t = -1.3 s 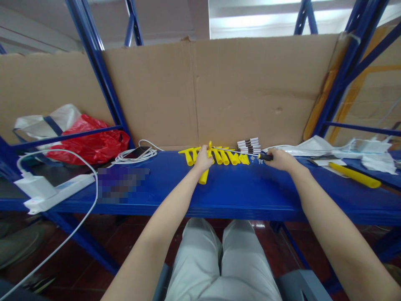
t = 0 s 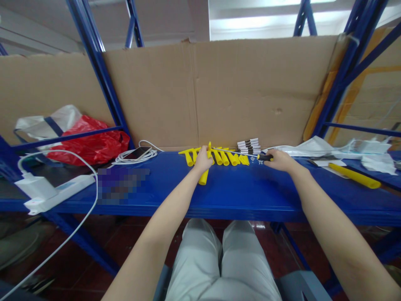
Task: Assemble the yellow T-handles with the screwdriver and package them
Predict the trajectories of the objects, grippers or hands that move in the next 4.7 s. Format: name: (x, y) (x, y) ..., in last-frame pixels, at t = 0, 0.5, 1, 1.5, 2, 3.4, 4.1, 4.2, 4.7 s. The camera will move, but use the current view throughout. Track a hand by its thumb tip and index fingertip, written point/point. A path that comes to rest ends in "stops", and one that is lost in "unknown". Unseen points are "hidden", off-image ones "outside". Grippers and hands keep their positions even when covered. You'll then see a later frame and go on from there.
black and yellow screwdriver: (253, 156) (253, 157) (253, 158) (253, 158) (253, 158) (239, 172) stops
yellow T-handle: (206, 166) (206, 166) (206, 166) (206, 166) (206, 166) (224, 166) stops
left hand: (209, 158)/(210, 149) (209, 157)/(211, 150) (209, 158)/(211, 149) (209, 158)/(211, 150) (210, 158)/(211, 150) (228, 163)/(236, 153) (230, 164)/(239, 155) (230, 165)/(239, 155) (228, 162)/(236, 152)
right hand: (264, 161)/(264, 160) (264, 163)/(265, 159) (265, 164)/(265, 162) (264, 164)/(264, 161) (264, 164)/(266, 161) (237, 160)/(237, 156) (238, 156)/(241, 160) (238, 157)/(241, 160) (243, 157)/(245, 158)

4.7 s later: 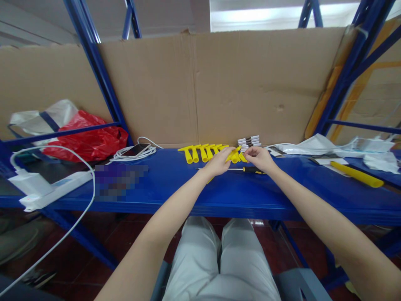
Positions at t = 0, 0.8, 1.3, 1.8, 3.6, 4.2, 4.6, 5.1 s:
yellow T-handle: (224, 161) (218, 160) (222, 159) (251, 161) (229, 161) stops
thin metal blade: hidden hidden hidden hidden hidden (242, 157) (244, 157) (266, 156)
left hand: (228, 160)/(236, 149) (223, 157)/(228, 146) (229, 151)/(231, 141) (259, 156)/(260, 150) (229, 161)/(240, 155) (228, 165)/(239, 159) stops
right hand: (243, 155)/(246, 155) (264, 162)/(263, 164) (265, 158)/(264, 159) (267, 155)/(266, 157) unknown

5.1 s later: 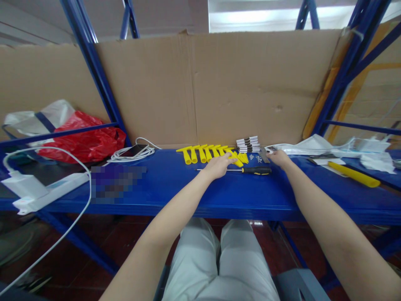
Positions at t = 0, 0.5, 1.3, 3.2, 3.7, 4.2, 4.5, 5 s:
small yellow clamp plate: hidden hidden (243, 158) (253, 150) (249, 154) (244, 157) stops
right hand: (266, 155)/(267, 160) (262, 156)/(268, 156) (243, 157)/(235, 147) (251, 152)/(252, 146) (250, 155)/(249, 154) (248, 158)/(246, 158) (244, 157)/(243, 158) (245, 159)/(243, 161)

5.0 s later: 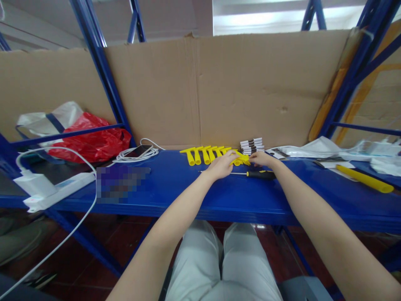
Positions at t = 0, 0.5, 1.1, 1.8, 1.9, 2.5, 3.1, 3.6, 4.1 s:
yellow T-handle: (231, 162) (231, 160) (236, 154) (184, 149) (184, 152) (184, 156) stops
left hand: (231, 163)/(241, 158) (230, 164)/(238, 148) (230, 162)/(240, 150) (189, 154)/(192, 147) (188, 156)/(191, 150) (191, 156)/(187, 152) (193, 160)/(189, 153) (191, 155)/(190, 148) (215, 153)/(220, 153)
right hand: (249, 161)/(247, 162) (240, 151)/(236, 152) (252, 144)/(247, 141) (251, 146)/(251, 144) (250, 146)/(250, 145) (250, 149)/(246, 148) (249, 151)/(245, 149) (248, 150)/(244, 149) (244, 154)/(242, 153)

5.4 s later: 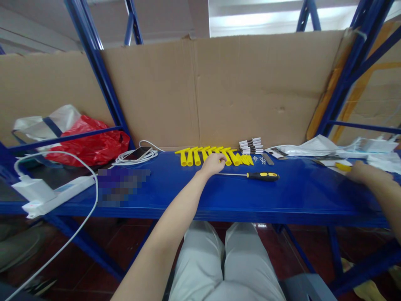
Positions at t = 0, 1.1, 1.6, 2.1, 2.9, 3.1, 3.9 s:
yellow T-handle: (355, 171) (229, 150) (229, 152) (221, 153) (214, 158) (215, 159) (215, 162)
black and white packaging card: (332, 164) (227, 143) (228, 148) (223, 151) (242, 147) (246, 143) hidden
left hand: (222, 160)/(228, 162) (216, 145)/(218, 147) (222, 143)/(224, 149) (202, 142)/(210, 142) (210, 149)/(206, 144) (213, 151)/(205, 145) (215, 154)/(212, 145)
right hand: (335, 166)/(346, 166) (233, 154)/(233, 142) (230, 155)/(233, 141) (230, 151)/(232, 155) (246, 141)/(247, 142) (252, 138)/(254, 139) unknown

